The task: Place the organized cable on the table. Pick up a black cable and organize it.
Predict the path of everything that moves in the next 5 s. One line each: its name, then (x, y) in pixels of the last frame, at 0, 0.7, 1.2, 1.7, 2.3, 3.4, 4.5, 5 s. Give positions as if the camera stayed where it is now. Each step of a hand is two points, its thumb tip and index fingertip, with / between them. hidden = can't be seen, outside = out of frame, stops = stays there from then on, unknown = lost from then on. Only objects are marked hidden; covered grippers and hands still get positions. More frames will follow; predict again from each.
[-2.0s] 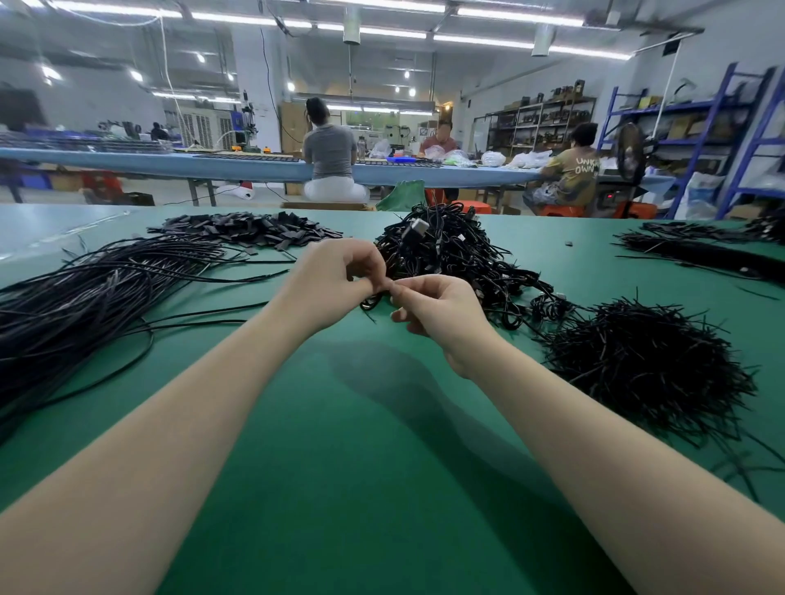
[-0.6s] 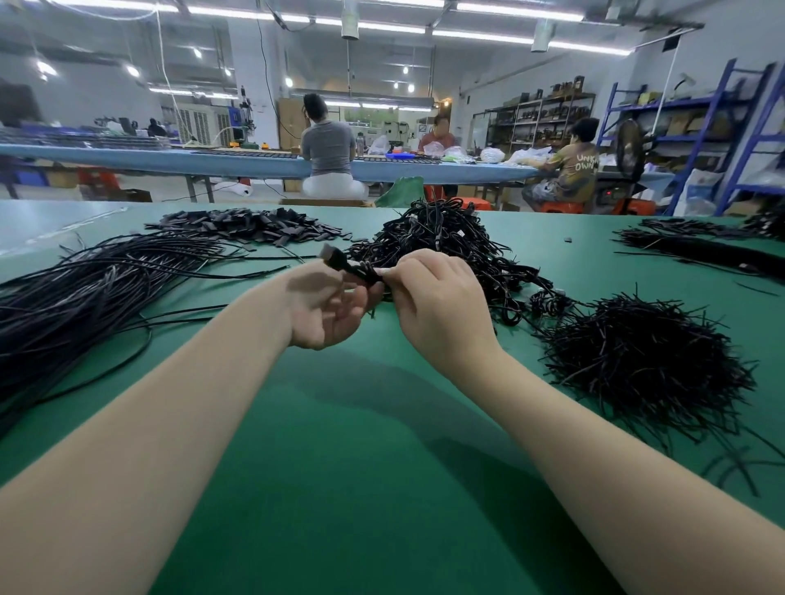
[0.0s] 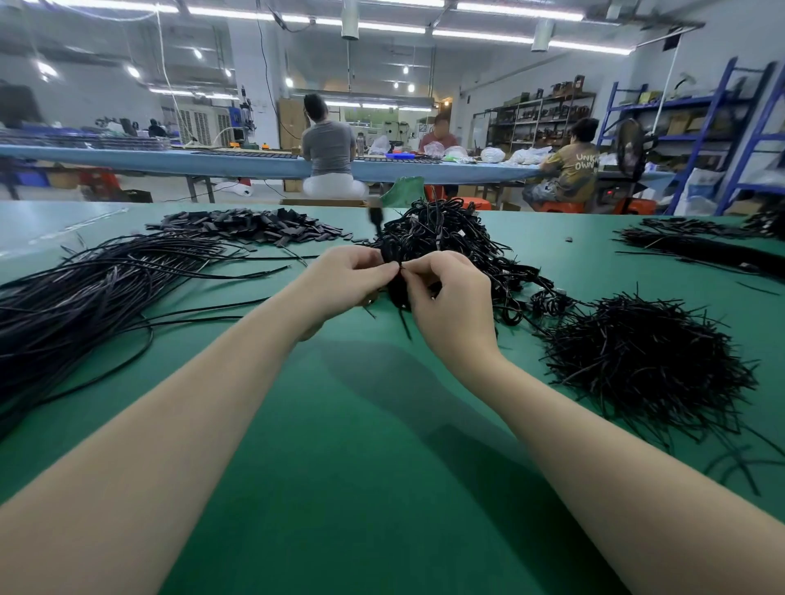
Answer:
black USB cable: (395, 277) (403, 266) (375, 274) (379, 187) hidden hidden hidden hidden
black USB cable: hidden hidden hidden hidden hidden hidden outside (366, 222)
left hand: (398, 264)/(395, 280) (400, 286)/(406, 274) (371, 272)/(375, 278) (345, 321)/(348, 322) (143, 326)/(144, 315) (56, 373)/(54, 336) outside (421, 155)/(398, 203)
right hand: (411, 268)/(404, 268) (417, 270)/(410, 268) (400, 279)/(400, 286) (406, 173)/(405, 176) (367, 341)/(359, 339) (370, 343)/(359, 343) (370, 342)/(358, 342) (362, 231)/(390, 175)

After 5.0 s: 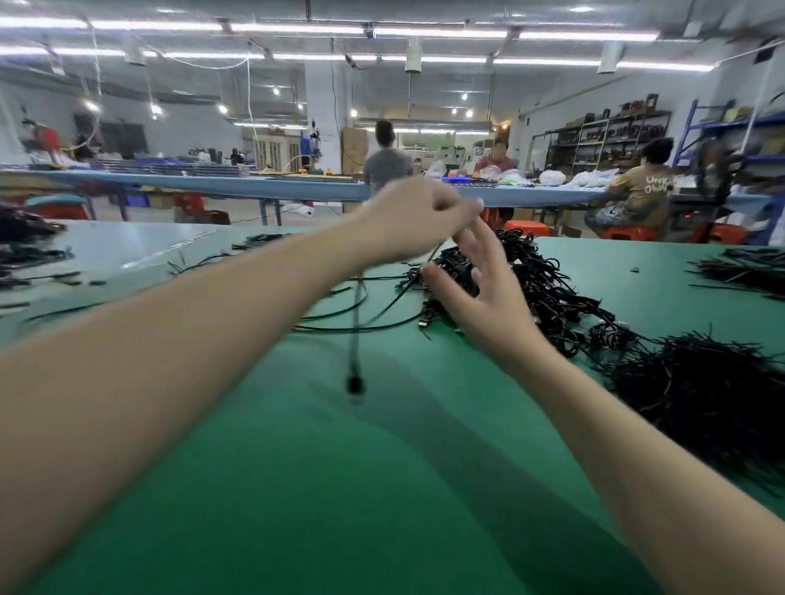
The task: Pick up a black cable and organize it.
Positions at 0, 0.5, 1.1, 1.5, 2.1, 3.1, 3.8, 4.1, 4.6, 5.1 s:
black USB cable: (429, 255) (492, 278) (459, 310) (448, 325) (446, 277) (404, 244) (431, 256) (435, 279) (445, 282) (451, 306)
left hand: (482, 198)/(459, 239) (469, 290)/(469, 323) (391, 211)/(389, 224) (439, 222)/(454, 243) (443, 269)/(446, 317) (420, 187)/(423, 221) (420, 204)/(428, 216) (436, 233)/(446, 254) (449, 247)/(470, 261) (452, 280)/(466, 304)
right hand: (426, 264)/(453, 213) (507, 242)/(525, 271) (468, 302)/(477, 340) (418, 282)/(414, 310) (449, 256)/(441, 285) (446, 299)/(461, 333) (433, 280)/(421, 300) (445, 279)/(442, 281) (419, 285)/(434, 306) (452, 313)/(456, 333)

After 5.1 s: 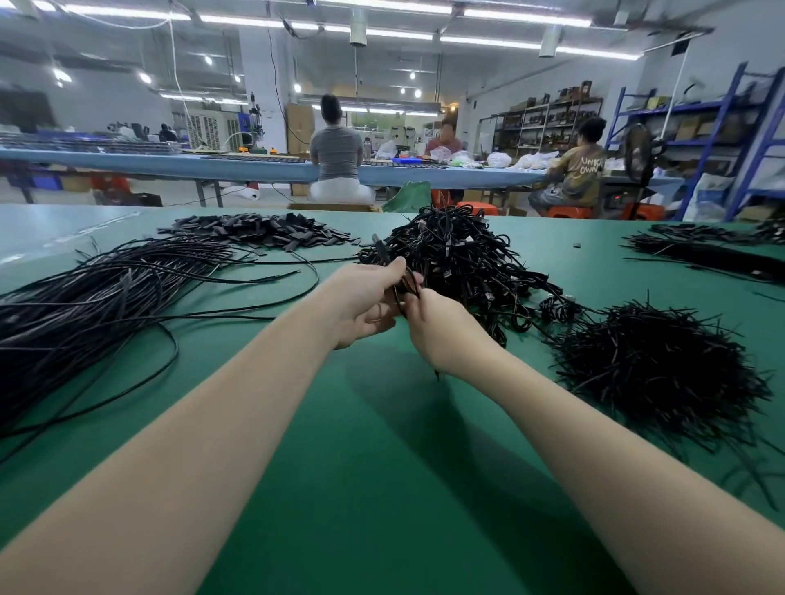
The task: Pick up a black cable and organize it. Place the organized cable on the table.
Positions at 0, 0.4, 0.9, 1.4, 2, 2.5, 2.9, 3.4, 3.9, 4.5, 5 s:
black USB cable: (405, 286) (421, 308) (425, 345) (425, 370) (423, 331) (387, 310) (378, 309) (373, 306) (380, 304) (324, 279) (330, 279)
black twist tie: hidden hidden hidden hidden hidden hidden hidden (535, 366) (356, 380) (344, 388) (338, 390)
left hand: (404, 257)/(420, 282) (388, 312)/(421, 256) (428, 358)/(420, 319) (417, 371)/(395, 365) (426, 334)/(409, 356) (381, 313)/(382, 338) (380, 309)/(378, 338) (378, 305)/(375, 331) (379, 307)/(379, 333) (322, 284)/(331, 306) (326, 285)/(336, 310)
right hand: (406, 292)/(411, 314) (419, 289)/(425, 316) (429, 340)/(452, 362) (413, 388)/(456, 379) (429, 325)/(433, 318) (563, 399)/(562, 385) (568, 379)/(566, 380) (519, 349)/(521, 351) (473, 327)/(460, 319) (376, 375)/(373, 374) (374, 388)/(364, 387)

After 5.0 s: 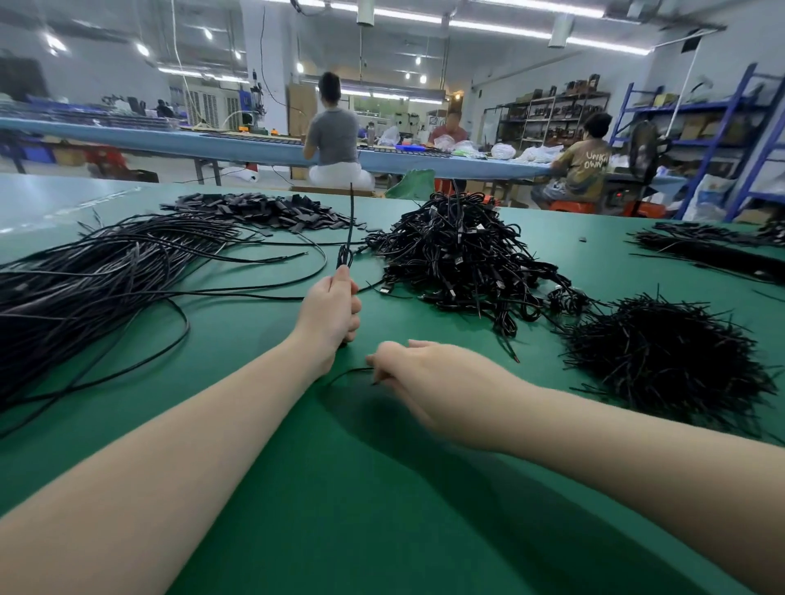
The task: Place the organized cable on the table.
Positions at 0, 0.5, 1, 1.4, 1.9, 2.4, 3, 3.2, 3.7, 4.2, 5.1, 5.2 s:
black USB cable: (345, 260) (373, 268) (395, 295) (404, 303) (458, 328) (386, 290) (393, 291) (395, 287) (385, 298) (398, 270) (397, 268) (400, 287)
black twist tie: (352, 371) (375, 331) (397, 293) (403, 298) (448, 319) (398, 307) (397, 304) (397, 299) (394, 293) (395, 284) hidden hidden
left hand: (341, 266)/(350, 291) (367, 272)/(373, 298) (400, 299)/(399, 319) (419, 306)/(406, 320) (449, 338)/(422, 332) (390, 287)/(391, 299) (392, 285)/(391, 300) (390, 287)/(391, 302) (400, 286)/(383, 316) (402, 265)/(406, 264) (419, 268)/(419, 273) (418, 262)/(410, 250)
right hand: (390, 369)/(380, 368) (550, 337)/(541, 343) (403, 287)/(398, 283) (402, 288)/(401, 291) (445, 306)/(454, 310) (392, 298)/(390, 301) (394, 301)/(392, 304) (397, 299)/(399, 307) (408, 298)/(408, 304) (395, 286)/(391, 291) (422, 275)/(412, 277) (422, 276)/(414, 279)

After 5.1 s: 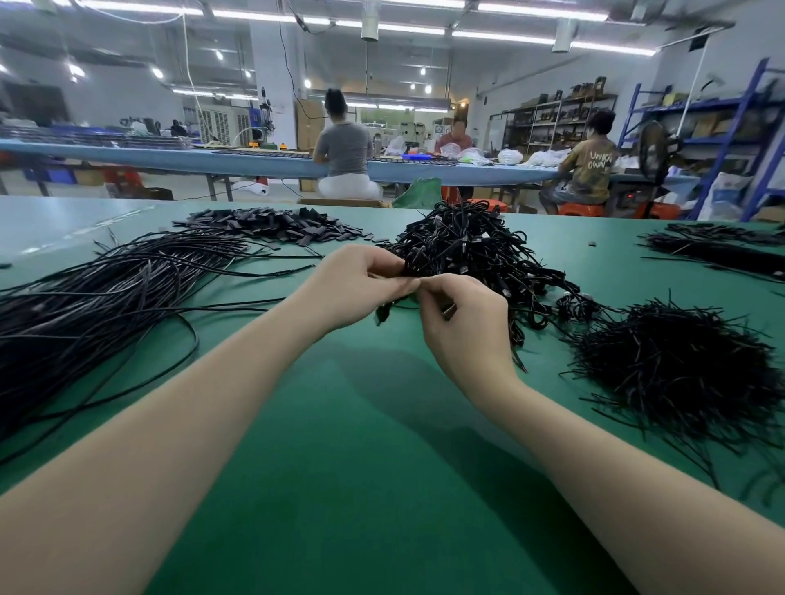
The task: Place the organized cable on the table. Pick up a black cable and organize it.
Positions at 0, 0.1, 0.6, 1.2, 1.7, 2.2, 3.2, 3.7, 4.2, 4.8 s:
black USB cable: (400, 280) (403, 298) (415, 288) (415, 289) (415, 294) (393, 310) hidden hidden hidden hidden
left hand: (421, 279)/(421, 284) (420, 273)/(412, 261) (407, 302)/(437, 274) (417, 264)/(407, 264) (422, 304)/(425, 295) (391, 282)/(397, 298) (147, 275)/(135, 269) unknown
right hand: (425, 286)/(415, 288) (425, 287)/(417, 290) (438, 282)/(428, 277) (436, 282)/(431, 288) (430, 295)/(422, 299) (416, 298)/(415, 306) (378, 344)/(378, 345) (379, 340)/(372, 338) (376, 306)/(408, 246) (525, 284)/(509, 276)

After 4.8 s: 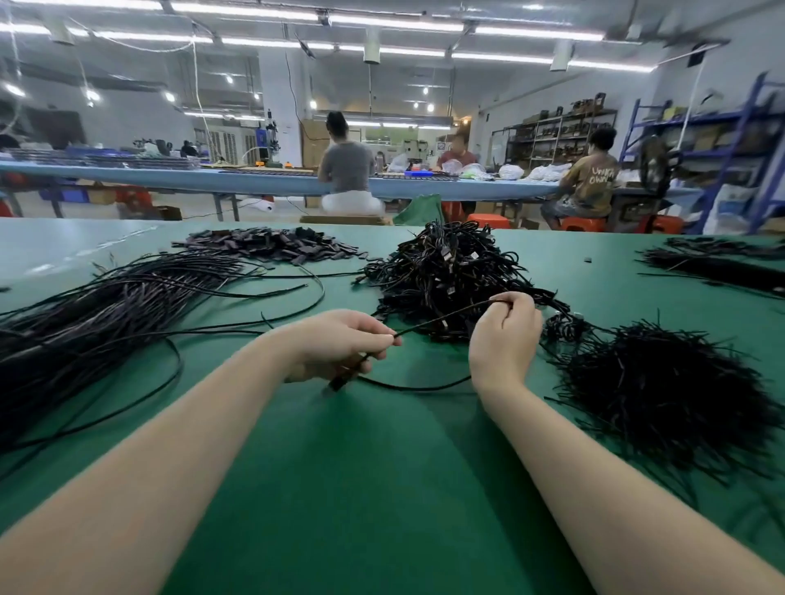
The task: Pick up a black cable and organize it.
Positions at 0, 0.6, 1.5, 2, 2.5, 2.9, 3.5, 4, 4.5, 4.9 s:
black USB cable: (448, 315) (382, 297) (346, 311) (351, 314) (389, 297) (367, 283) (362, 294) (350, 305) (345, 277) (374, 337)
left hand: (395, 339)/(400, 348) (368, 262)/(381, 270) (324, 208)/(363, 222) (359, 225)/(383, 248) (321, 220)/(332, 238) (355, 257)/(383, 279) (372, 260)/(392, 283) (379, 283)/(383, 321) (341, 227)/(357, 239) (380, 286)/(385, 299)
right hand: (506, 306)/(490, 298) (395, 304)/(397, 313) (351, 328)/(333, 346) (358, 270)/(312, 319) (446, 294)/(429, 318) (377, 284)/(358, 294) (397, 265)/(377, 289) (410, 272)/(405, 302) (361, 323)/(352, 344) (388, 320)/(373, 327)

